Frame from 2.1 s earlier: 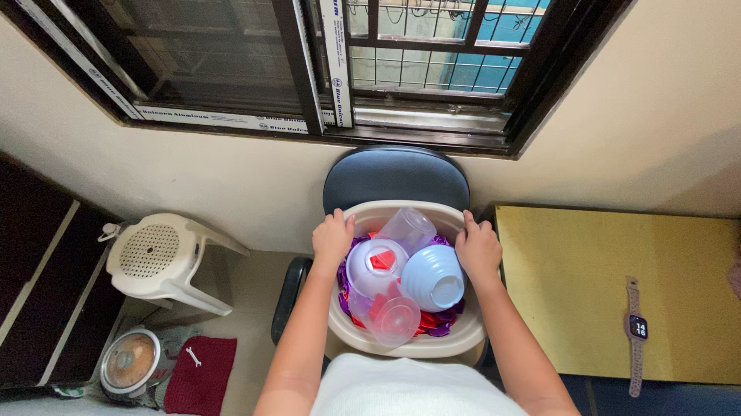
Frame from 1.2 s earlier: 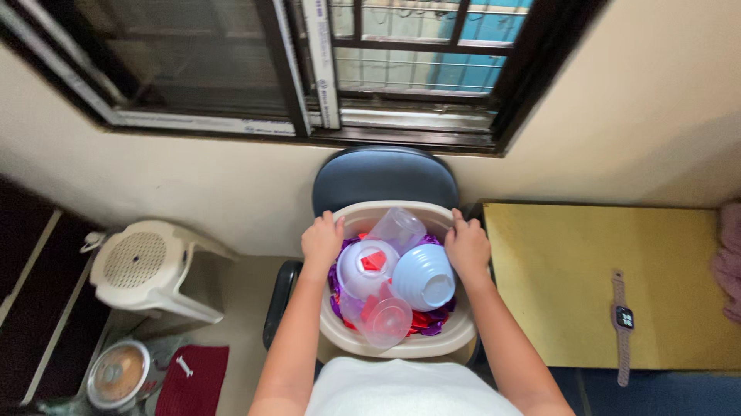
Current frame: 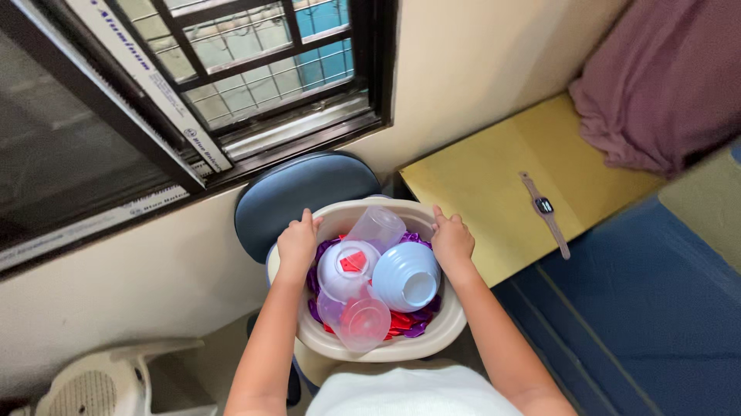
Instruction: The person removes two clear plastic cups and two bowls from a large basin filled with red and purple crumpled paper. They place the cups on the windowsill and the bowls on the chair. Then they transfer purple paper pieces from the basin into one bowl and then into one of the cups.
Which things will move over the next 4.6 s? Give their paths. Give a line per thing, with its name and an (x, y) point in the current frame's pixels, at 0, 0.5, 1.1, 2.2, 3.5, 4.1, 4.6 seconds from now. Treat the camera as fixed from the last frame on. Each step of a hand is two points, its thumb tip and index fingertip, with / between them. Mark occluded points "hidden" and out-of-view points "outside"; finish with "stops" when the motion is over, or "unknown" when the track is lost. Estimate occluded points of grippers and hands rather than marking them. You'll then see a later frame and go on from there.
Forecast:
clear plastic cup: (376, 229) (376, 229) (353, 237) (357, 214) (381, 206) (347, 110) (342, 96)
clear plastic cup: (355, 320) (355, 320) (355, 320) (355, 320) (298, 199) (266, 115) (270, 109)
left hand: (321, 219)/(306, 211) (318, 220)/(303, 218) (338, 234)/(341, 222) (366, 253)/(337, 192) (294, 237)/(293, 230) (275, 152)/(278, 140) (281, 127)/(278, 121)
right hand: (434, 227)/(435, 208) (428, 240)/(433, 218) (395, 239)/(396, 232) (405, 226)/(392, 233) (380, 242)/(411, 199) (344, 139)/(368, 106) (339, 110)/(361, 81)

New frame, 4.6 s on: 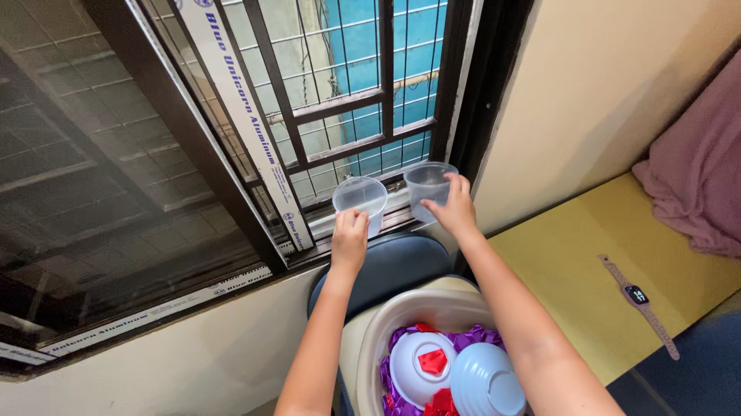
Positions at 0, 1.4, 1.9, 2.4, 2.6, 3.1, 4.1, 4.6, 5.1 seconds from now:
beige plastic basin: (446, 367) (446, 367) (446, 367) (446, 367) (446, 367) (446, 367) outside outside outside
light blue ribbed bowl: (487, 381) (487, 381) (489, 399) (513, 398) (507, 400) (508, 408) (542, 381) (519, 373) (426, 310)
white bowl with blue floral pattern: (421, 366) (421, 366) (434, 372) (433, 386) (432, 388) (435, 385) outside outside outside
left hand: (369, 223)/(367, 217) (404, 292)/(399, 277) (438, 388)/(422, 346) outside/(460, 375) outside/(467, 380) outside/(456, 390) outside/(366, 395) outside outside/(434, 403)
right hand: (423, 203)/(448, 175) (431, 275)/(430, 252) outside/(508, 368) outside/(532, 374) outside/(517, 395) outside/(535, 392) (587, 371)/(580, 361) (546, 348)/(539, 339) (453, 295)/(450, 286)

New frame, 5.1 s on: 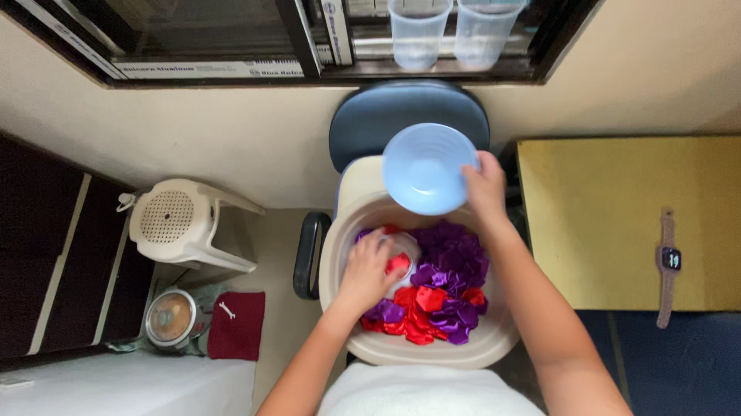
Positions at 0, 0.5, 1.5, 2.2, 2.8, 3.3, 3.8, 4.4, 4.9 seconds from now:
beige plastic basin: (419, 281) (419, 281) (419, 281) (419, 281) (419, 281) (419, 281) (428, 284) (427, 284) (437, 280)
light blue ribbed bowl: (431, 169) (394, 159) stops
white bowl with blue floral pattern: (394, 258) (396, 262) (411, 276) (452, 233) (462, 167) (468, 166) (477, 166) stops
clear round plastic lid: hidden hidden hidden (398, 265) (398, 265) (398, 265) (398, 265) (406, 259) (467, 235)
left hand: (402, 271)/(391, 237) (409, 275)/(388, 235) (400, 283)/(404, 244) (390, 247)/(399, 242) (393, 257)/(397, 249) (391, 241)/(392, 234) (373, 211)/(360, 203) (378, 215)/(378, 201) (387, 257)/(400, 257)
right hand: (464, 166)/(466, 157) (416, 159)/(419, 149) (450, 294)/(419, 242) (472, 225)/(462, 217) (483, 173)/(490, 163) (496, 183)/(499, 169) (443, 254)/(449, 247) (421, 251)/(426, 250) (484, 236)/(492, 236)

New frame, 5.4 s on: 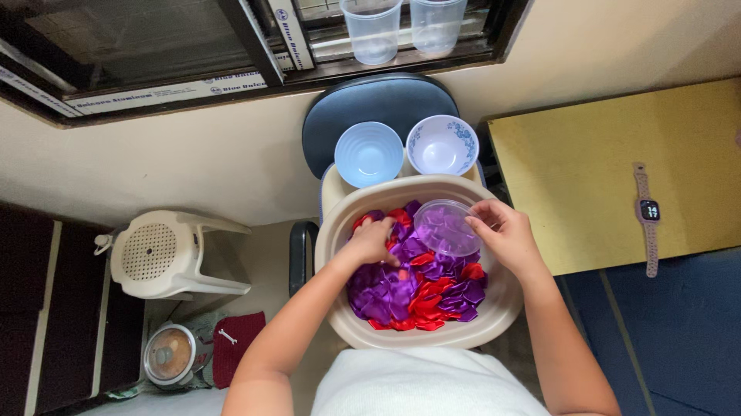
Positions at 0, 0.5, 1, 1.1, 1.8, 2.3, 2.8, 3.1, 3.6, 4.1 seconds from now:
clear round plastic lid: (447, 228) (475, 215) (504, 226) (524, 226) (567, 231) (568, 235) (565, 232) (565, 232) (565, 232) hidden
clear round plastic lid: hidden (393, 258) (423, 199) (441, 193) (545, 155) (543, 159) (573, 145) hidden hidden hidden
left hand: (394, 266)/(392, 223) (387, 240)/(391, 230) (397, 185)/(401, 172) (411, 171)/(417, 159) (522, 156)/(530, 138) (530, 157)/(523, 139) (502, 181)/(506, 169) (408, 212)/(408, 196) (348, 228)/(356, 218) (344, 227)/(343, 198)
right hand: (467, 221)/(470, 213) (503, 221)/(504, 216) (535, 246)/(546, 246) (552, 247)/(564, 248) (562, 252)/(566, 252) (566, 253)/(570, 253) (558, 255)/(560, 249) (546, 213)/(548, 208) (447, 220)/(442, 215) (453, 179)/(452, 173)

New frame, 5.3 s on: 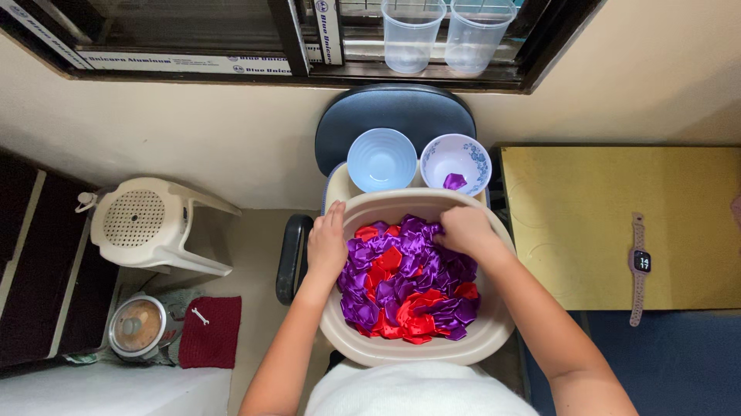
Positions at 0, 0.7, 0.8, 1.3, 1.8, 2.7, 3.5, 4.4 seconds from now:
purple crumpled piece: hidden (454, 174) (465, 163) (457, 170) (457, 170) hidden hidden hidden
purple crumpled piece: hidden hidden hidden hidden hidden (433, 219) (458, 168) hidden
right hand: (439, 240)/(451, 230) (463, 178)/(462, 179) (473, 167)/(472, 168) (437, 229)/(436, 221) (436, 230)/(438, 221) (444, 220)/(434, 207) (468, 179)/(465, 161) (450, 194)/(453, 182)

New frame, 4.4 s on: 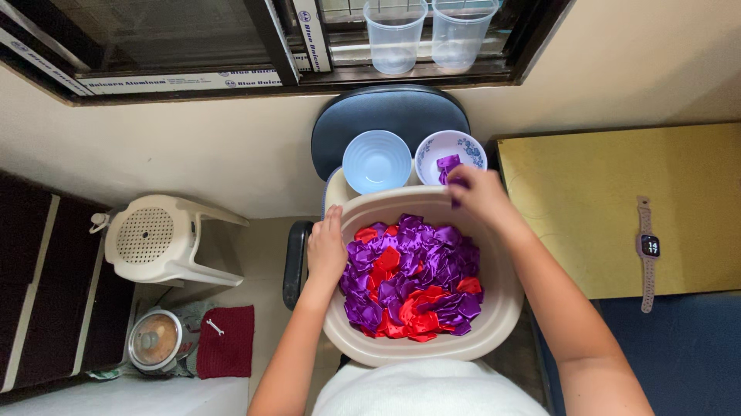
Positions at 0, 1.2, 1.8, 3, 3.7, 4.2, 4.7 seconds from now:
white bowl with blue floral pattern: (450, 159) (450, 159) (450, 162) (390, 251) (379, 265) stops
purple crumpled piece: hidden hidden hidden hidden (462, 253) (399, 270) (399, 270)
left hand: (337, 235)/(338, 207) (343, 208)/(342, 207) (344, 210)/(344, 209) (332, 246)/(364, 233) (335, 258)/(357, 250) stops
right hand: (446, 191)/(448, 179) (419, 230)/(429, 229) (476, 162)/(481, 166) (430, 247)/(420, 245) (468, 254)/(467, 249) (438, 254)/(436, 239) (462, 254)/(459, 238)

